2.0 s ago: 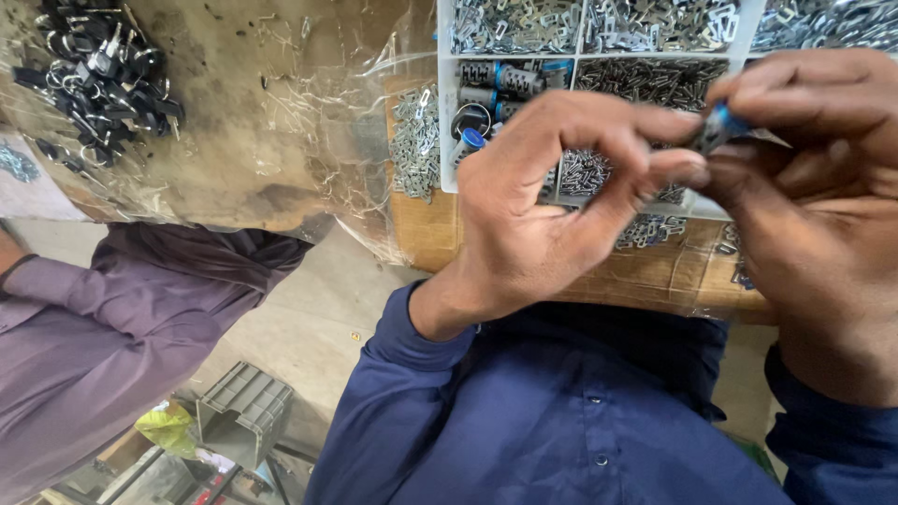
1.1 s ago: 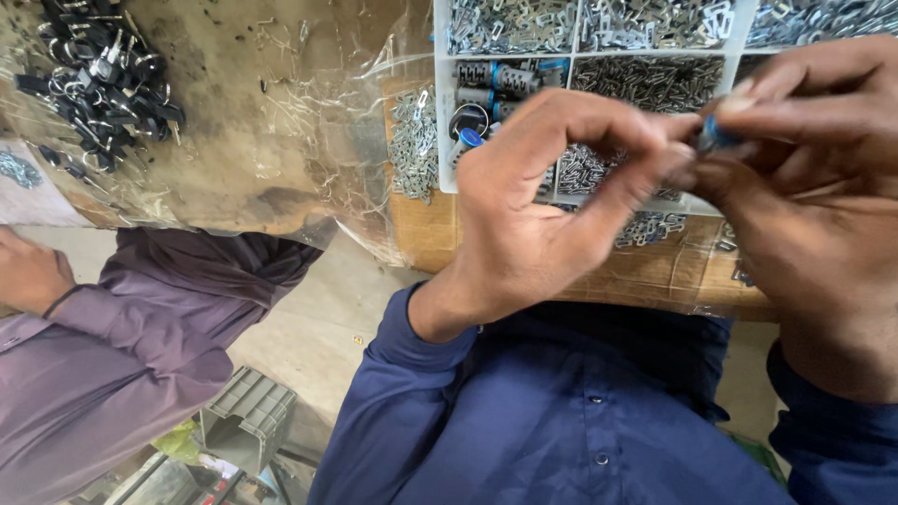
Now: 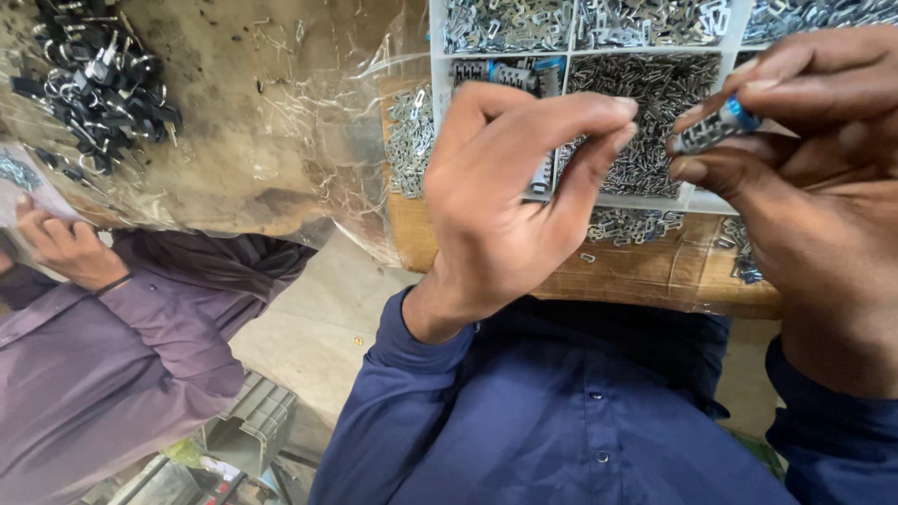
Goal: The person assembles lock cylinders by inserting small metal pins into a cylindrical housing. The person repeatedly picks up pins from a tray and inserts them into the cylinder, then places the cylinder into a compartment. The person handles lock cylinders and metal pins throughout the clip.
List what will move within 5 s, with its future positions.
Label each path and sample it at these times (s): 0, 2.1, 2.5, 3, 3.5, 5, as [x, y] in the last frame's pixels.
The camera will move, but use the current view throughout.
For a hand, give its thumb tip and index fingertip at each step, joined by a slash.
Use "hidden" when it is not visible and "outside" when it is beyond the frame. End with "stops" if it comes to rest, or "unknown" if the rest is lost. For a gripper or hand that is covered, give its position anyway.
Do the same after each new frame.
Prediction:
grey lock cylinder with blue cap: [716, 126] [795, 370] outside outside [610, 371] [567, 328]
black-headed keys on a ring: hidden hidden [856, 347] [776, 319] stops
left hand: [645, 147]/[627, 120] [849, 343]/outside [750, 367]/[799, 352] [632, 339]/[665, 326] [477, 294]/[461, 258] [482, 319]/[473, 322]
right hand: [690, 147]/[746, 97] [780, 389]/[819, 365] [897, 399]/outside [849, 336]/outside [602, 383]/[619, 353] [563, 351]/[572, 309]

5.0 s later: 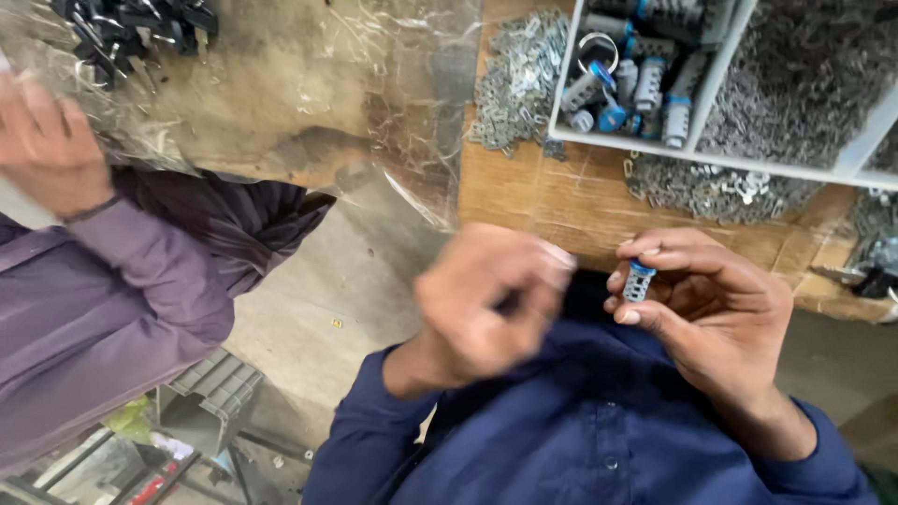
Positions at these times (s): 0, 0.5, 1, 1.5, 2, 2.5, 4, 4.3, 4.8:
grey lock cylinder with blue cap: [638, 281] [618, 301] [644, 315] [633, 292] [595, 344] [646, 323] [712, 326] [712, 313] [712, 309]
left hand: [562, 255]/[559, 252] [592, 324]/[607, 308] [548, 266]/[562, 231] [581, 290]/[590, 281] [586, 331]/[590, 298] [591, 244]/[574, 164] [651, 287]/[678, 259] [623, 263]/[650, 258] [707, 314]/[744, 314]
right hand: [630, 306]/[647, 259] [619, 329]/[626, 287] [635, 329]/[650, 294] [629, 318]/[648, 270] [604, 348]/[607, 305] [638, 341]/[653, 297] [697, 340]/[718, 305] [701, 332]/[730, 298] [701, 335]/[737, 294]

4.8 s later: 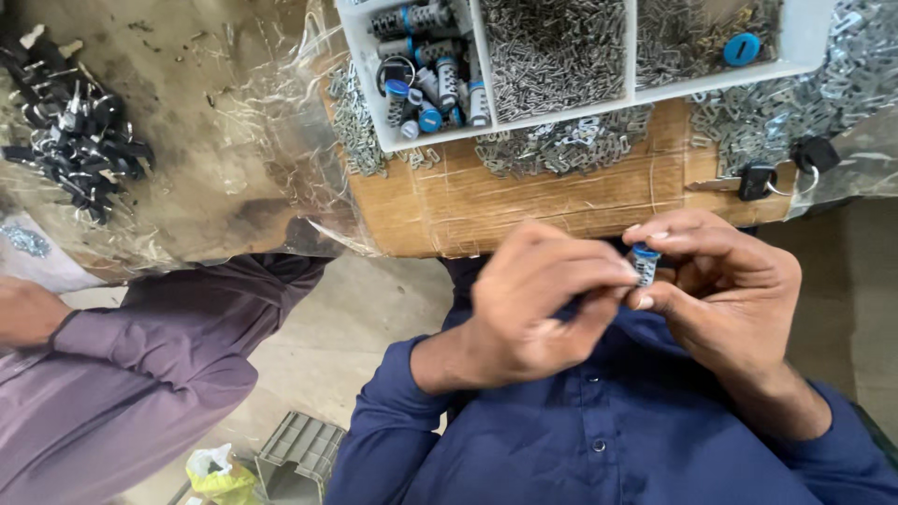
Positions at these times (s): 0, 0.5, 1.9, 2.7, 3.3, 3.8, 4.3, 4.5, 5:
grey lock cylinder with blue cap: [643, 265] [725, 271] [648, 259] [587, 293] [594, 284] [593, 266] outside outside [585, 293]
black-headed keys on a ring: [779, 174] [779, 174] [779, 174] [779, 174] [779, 174] [779, 174] [779, 174] [813, 196] [527, 310]
left hand: [608, 273]/[619, 266] [670, 242]/[682, 190] [607, 280]/[609, 272] [520, 270]/[488, 233] [441, 224]/[441, 202] [555, 288]/[555, 283] [757, 202]/[792, 158] [771, 222]/[773, 191] [537, 308]/[512, 291]
right hand: [641, 293]/[660, 244] [702, 302]/[728, 259] [643, 282]/[656, 243] [587, 323]/[583, 277] [593, 308]/[595, 268] [591, 291]/[598, 245] outside [890, 258]/[895, 242] [602, 292]/[590, 266]

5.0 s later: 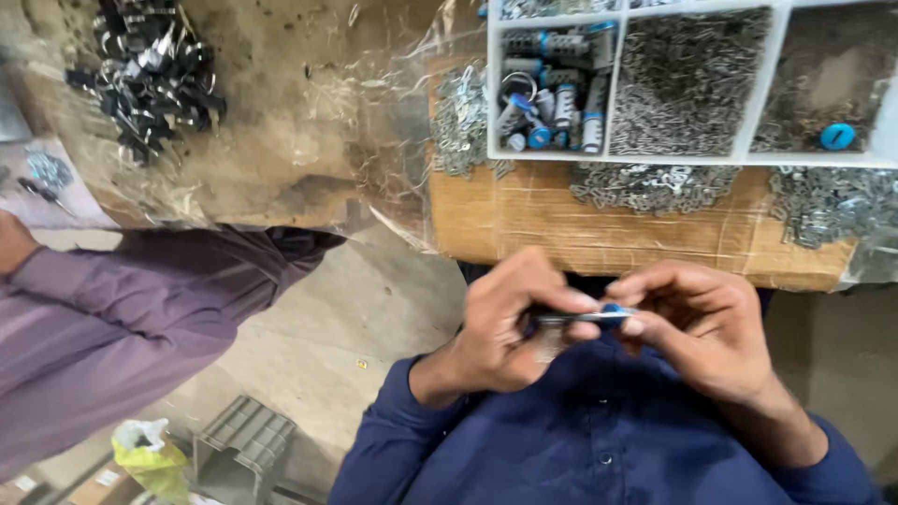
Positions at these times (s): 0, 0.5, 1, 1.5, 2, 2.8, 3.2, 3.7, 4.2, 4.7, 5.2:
grey lock cylinder with blue cap: [613, 316] [648, 345] hidden hidden hidden hidden hidden hidden hidden hidden hidden
black-headed keys on a ring: [558, 323] [627, 380] hidden hidden hidden hidden hidden hidden hidden hidden hidden
grey lock cylinder with blue cap: [515, 111] [515, 111] [551, 85] [820, 2] [770, 38] [767, 50] [762, 44] [768, 36] [763, 51] [777, 31] [767, 39]
left hand: [586, 319]/[572, 298] [624, 366]/[648, 343] [578, 91]/[594, 37] [677, 90]/[663, 73] [676, 86]/[694, 50] [742, 51]/[735, 23] [727, 64]/[737, 9] [729, 48]/[717, 27] [756, 45]/[744, 23] [744, 34]/[733, 4] [725, 64]/[718, 11]
right hand: [631, 318]/[622, 291] [647, 350]/[636, 325] [793, 122]/[793, 70] outside [766, 59]/outside [753, 87]/[810, 20] [759, 70]/[805, 9] [753, 70]/outside [752, 76]/[808, 14] [768, 61]/outside [767, 62]/outside

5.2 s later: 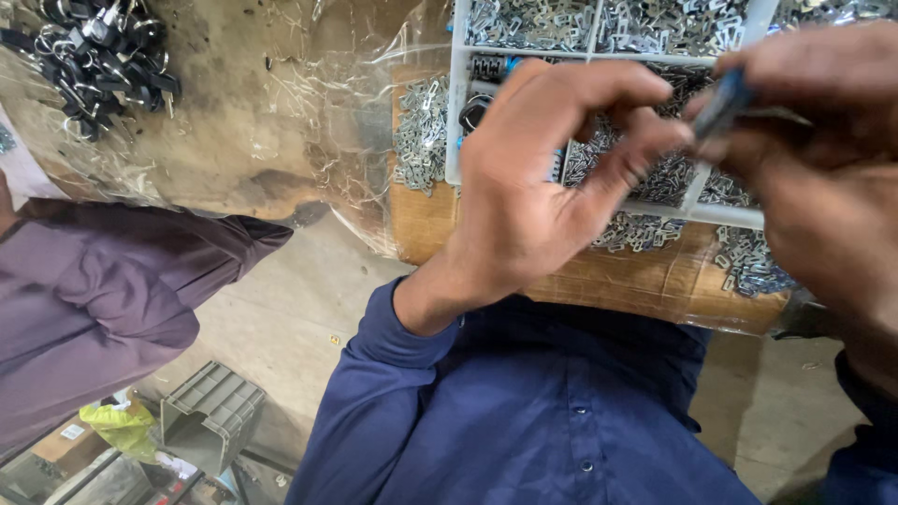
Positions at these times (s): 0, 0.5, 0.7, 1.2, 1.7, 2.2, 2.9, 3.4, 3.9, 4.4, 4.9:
grey lock cylinder with blue cap: [720, 105] [721, 103] [725, 120] [740, 92] [717, 104] [702, 109] [722, 119] [730, 93] [736, 83] [726, 111] outside
left hand: [665, 145]/[657, 97] [663, 128]/[659, 106] [677, 132]/[678, 113] [659, 150]/[667, 115] [676, 123]/[676, 106] [662, 126]/[659, 104] [681, 131]/[671, 115] [662, 142]/[666, 106] [662, 124]/[671, 96] [696, 118]/[678, 102] [895, 173]/outside
right hand: [716, 131]/[755, 73] [708, 126]/[743, 86] [692, 142]/[736, 101] [714, 126]/[752, 78] [706, 144]/[770, 88] [702, 138]/[731, 93] [698, 143]/[745, 110] [717, 133]/[772, 80] [725, 127]/[778, 70] [693, 138]/[741, 104] outside

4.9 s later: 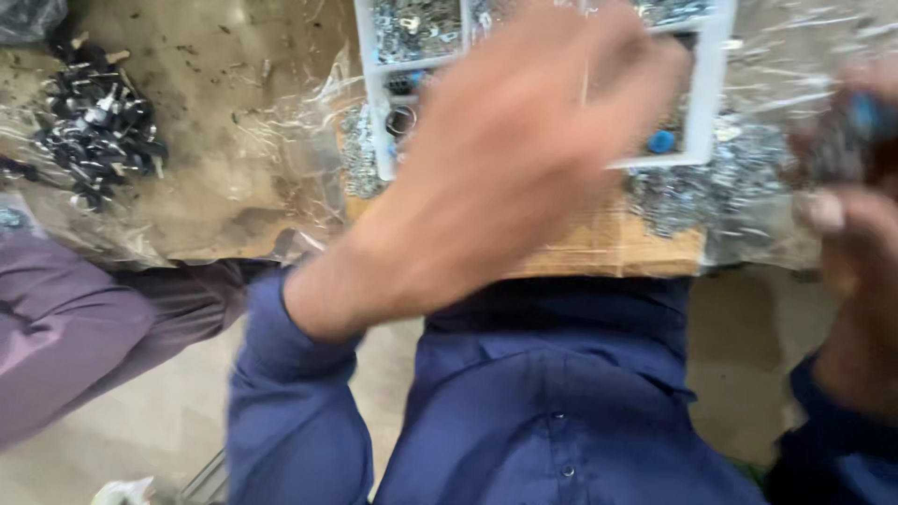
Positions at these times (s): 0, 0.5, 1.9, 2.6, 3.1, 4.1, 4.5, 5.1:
grey lock cylinder with blue cap: [846, 136] [712, 344] [826, 208] [527, 334] [523, 327] [541, 314] [534, 347] [558, 291]
left hand: [631, 83]/[660, 47] outside [647, 295]/[692, 259] [439, 284]/[397, 233] [424, 293]/[381, 229] [510, 311]/[510, 298] [518, 345]/[513, 312] [515, 307]/[510, 301]
right hand: [773, 190]/[816, 111] [697, 362]/[730, 336] [792, 223]/[830, 211] [525, 348]/[532, 316] [522, 346]/[529, 317] [543, 331]/[550, 291] [537, 365]/[528, 328] [552, 313]/[567, 276]

